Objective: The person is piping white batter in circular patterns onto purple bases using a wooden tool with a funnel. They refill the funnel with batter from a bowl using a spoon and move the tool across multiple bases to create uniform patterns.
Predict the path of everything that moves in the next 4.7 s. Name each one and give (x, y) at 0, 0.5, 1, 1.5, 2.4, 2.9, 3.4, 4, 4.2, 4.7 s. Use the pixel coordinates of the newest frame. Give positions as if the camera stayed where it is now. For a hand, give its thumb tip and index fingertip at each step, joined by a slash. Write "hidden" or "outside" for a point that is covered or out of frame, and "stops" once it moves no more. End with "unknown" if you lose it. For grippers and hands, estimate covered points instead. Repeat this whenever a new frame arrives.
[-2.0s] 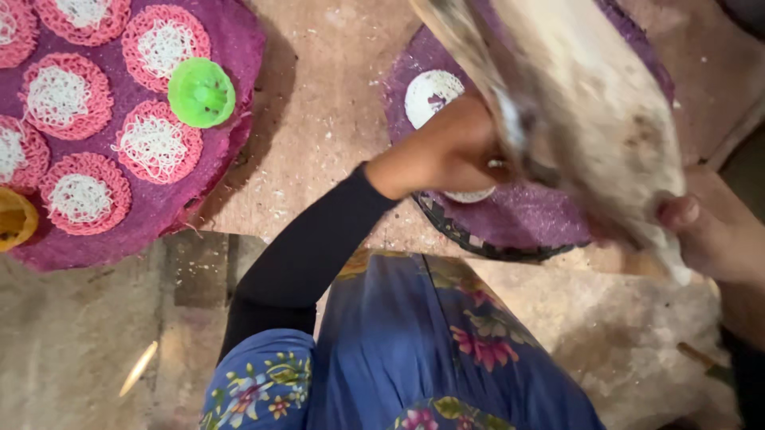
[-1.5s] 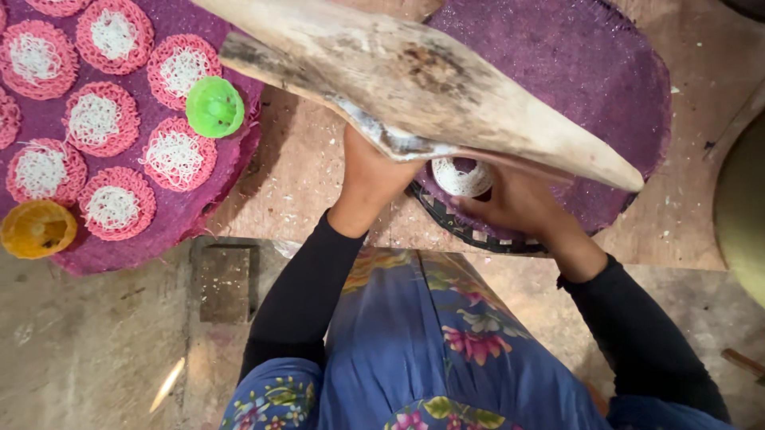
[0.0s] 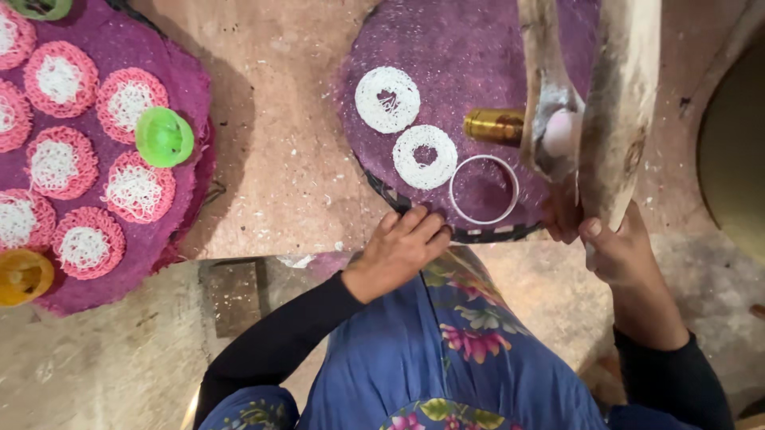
wooden press plunger with white piston: (622, 102) (512, 124) (438, 158) (433, 175) (410, 176) (461, 129) (344, 130) (383, 136) (467, 140) (662, 79)
wooden press body with brass tube: (550, 131) (465, 159) (411, 199) (413, 211) (392, 207) (414, 161) (328, 182) (361, 179) (429, 178) (587, 113)
white plastic ring mold: (483, 190) (483, 190) (483, 190) (483, 190) (483, 190) (483, 190) (416, 193) (393, 145) stops
left hand: (430, 244)/(444, 230) (332, 155)/(327, 67) (212, 79)/(279, 109) (243, 99)/(282, 137) (249, 100)/(270, 138) (436, 199)/(438, 144) (378, 169)/(346, 121) (408, 171)/(390, 133) (452, 187)/(442, 156) (441, 259)/(450, 244)
right hand: (592, 228)/(578, 211) (551, 236)/(542, 210) (536, 205)/(532, 225) (521, 213)/(556, 231) (475, 213)/(518, 217) (534, 176)/(510, 195) (414, 227)/(405, 177) (507, 220)/(550, 136) (507, 248)/(510, 188) (576, 203)/(577, 192)

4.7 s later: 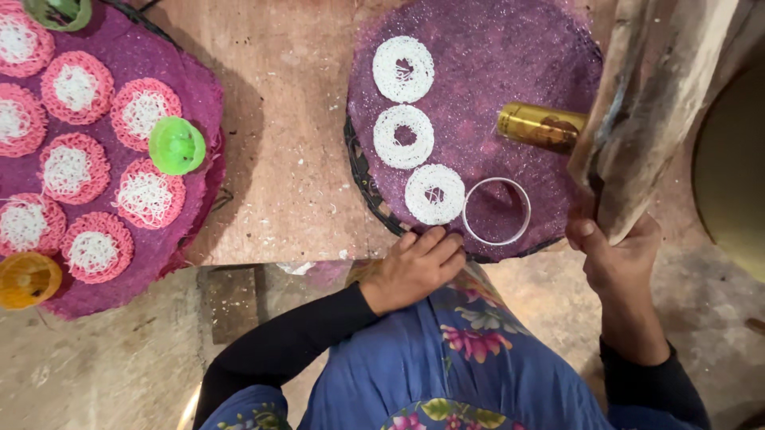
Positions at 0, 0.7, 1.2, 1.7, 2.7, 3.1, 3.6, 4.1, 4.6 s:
wooden press plunger with white piston: (663, 102) (550, 95) (481, 236) (568, 225) outside outside outside outside outside
wooden press body with brass tube: (592, 131) (506, 124) (407, 194) (414, 208) (451, 243) (533, 180) (618, 128) (565, 47) (455, 20)
left hand: (449, 270)/(458, 255) (365, 193)/(375, 157) (463, 216)/(462, 159) (398, 254)/(392, 215) (459, 180)/(431, 167) (498, 143)/(515, 104) (628, 27)/outside outside outside
right hand: (582, 217)/(582, 207) (539, 211)/(548, 189) (563, 81)/outside (487, 241)/(532, 184) outside outside outside outside (756, 214)/outside

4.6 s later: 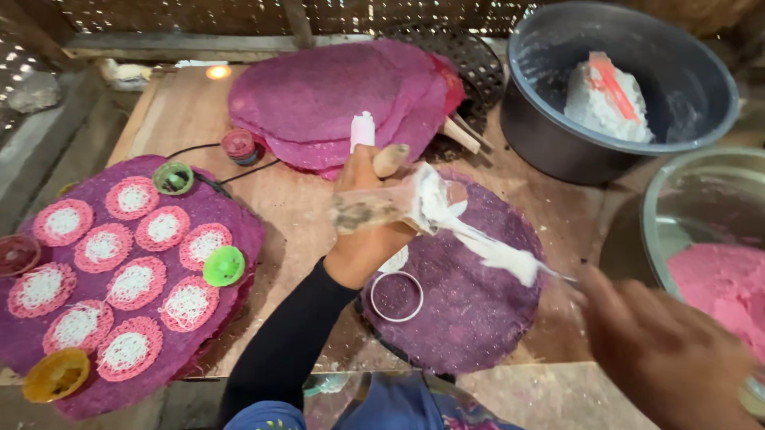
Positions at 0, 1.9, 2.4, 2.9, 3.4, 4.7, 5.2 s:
wooden press plunger with white piston: (368, 155) (417, 276) (553, 246) (474, 296) (461, 238) (430, 288) (400, 279)
wooden press body with brass tube: (418, 203) (297, 218) (386, 256) (421, 320) (432, 298) (422, 318) (384, 304)
knife with wooden handle: (562, 278) (627, 133) hidden hidden hidden hidden hidden
left hand: (420, 177)/(389, 162) (337, 273)/(349, 232) (405, 263)/(393, 233) (437, 355)/(439, 328) (386, 328)/(378, 254) (304, 241)/(326, 262) (282, 232)/(307, 253)
right hand: (590, 299)/(591, 269) (479, 245)/(391, 271) (557, 264)/(516, 255) (465, 365)/(486, 274) (522, 315)/(495, 328) (508, 318)/(541, 335) (453, 316)/(482, 317)

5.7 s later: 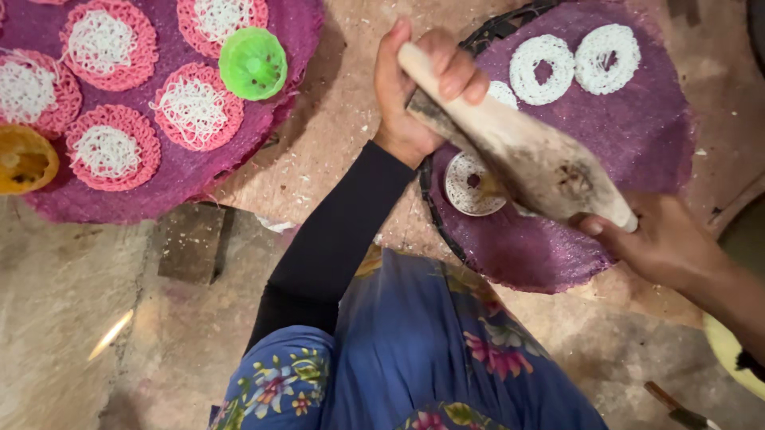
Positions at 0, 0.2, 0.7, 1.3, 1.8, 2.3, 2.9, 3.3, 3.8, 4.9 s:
wooden press plunger with white piston: (544, 161) (599, 145) (506, 92) (480, 84) (574, 175) outside (757, 173) (632, 162) (531, 158) (520, 146)
wooden press body with brass tube: (508, 189) (546, 179) (464, 139) (449, 134) (539, 199) outside (678, 185) (565, 189) (497, 186) (500, 176)
white plastic ring mold: (476, 184) (476, 184) (496, 184) (544, 235) (489, 188) stops
round woven tray with purple cloth: (559, 143) (559, 143) (559, 143) (559, 143) (559, 143) (574, 153) (580, 171) (582, 157) stops
left hand: (395, 13)/(432, 59) (486, 70)/(522, 74) (522, 159)/(502, 88) (509, 145)/(484, 82) (584, 214)/(602, 170) (449, 153)/(430, 142) (540, 19)/outside outside/(592, 6) outside/(430, 64) (357, 4)/(425, 49)
right hand: (582, 219)/(611, 234) (640, 244)/(624, 225) (465, 214)/(516, 150) (509, 264)/(573, 190) (544, 283)/(565, 228) (706, 268)/(693, 261) (642, 272)/(642, 252) (636, 252)/(605, 212) (570, 213)/(571, 249) (557, 206)/(565, 193)

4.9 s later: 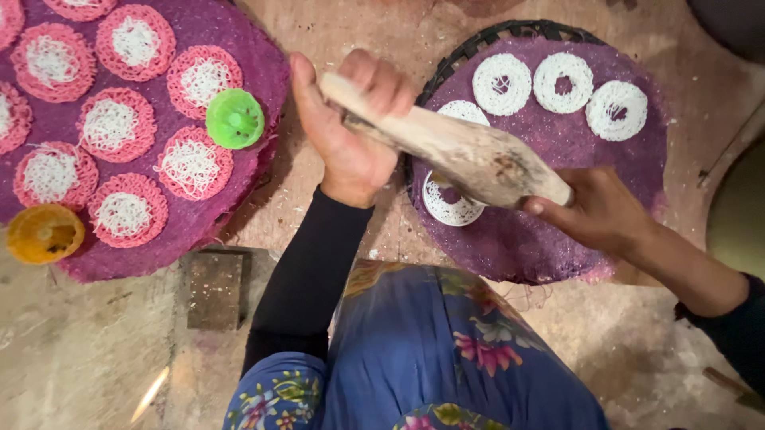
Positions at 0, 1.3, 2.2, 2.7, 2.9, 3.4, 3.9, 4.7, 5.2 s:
wooden press plunger with white piston: (472, 155) (475, 135) (403, 170) (693, 177) outside outside outside (452, 72) (483, 69)
wooden press body with brass tube: (460, 185) (461, 179) (400, 215) (585, 250) (579, 237) (600, 182) (465, 159) (509, 166) (525, 167)
left hand: (297, 64)/(360, 89) (490, 194)/(473, 117) (444, 163)/(426, 130) (602, 173)/(604, 159) (531, 223)/(566, 193) (600, 227)/(603, 170) (476, 125)/(448, 99) (538, 157)/(512, 144) (550, 136)/(522, 124)
right hand: (527, 205)/(538, 193) (545, 202)/(524, 213) (644, 154)/(632, 124) outside outside unknown

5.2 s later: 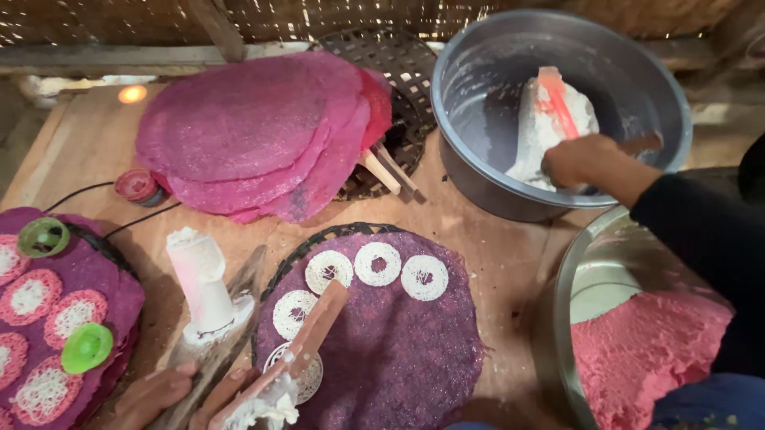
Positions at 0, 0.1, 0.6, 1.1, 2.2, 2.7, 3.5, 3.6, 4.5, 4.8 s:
wooden press plunger with white piston: (215, 334) (219, 332) (237, 295) (169, 293) (179, 322) (146, 317) (126, 317) (138, 344) outside outside
wooden press body with brass tube: (269, 400) (260, 408) (285, 352) (238, 348) (231, 381) (182, 357) (19, 374) outside outside outside
knife with wooden handle: (592, 158) (586, 183) (526, 140) (343, 329) outside (289, 406) (506, 199) hidden hidden hidden
left hand: (285, 370)/(269, 362) (281, 369)/(265, 361) (314, 335)/(304, 328) (231, 311)/(213, 305) (222, 350)/(198, 331) (200, 352)/(215, 332) (67, 339)/(88, 323) (36, 365)/(59, 345) outside/(266, 427) outside
right hand: (557, 179)/(550, 176) (543, 191)/(540, 187) (539, 145)/(538, 140) (363, 347)/(334, 292) outside/(250, 418) (306, 415)/(311, 393) (515, 210)/(537, 207) (502, 196)/(528, 173) outside/(368, 413) outside

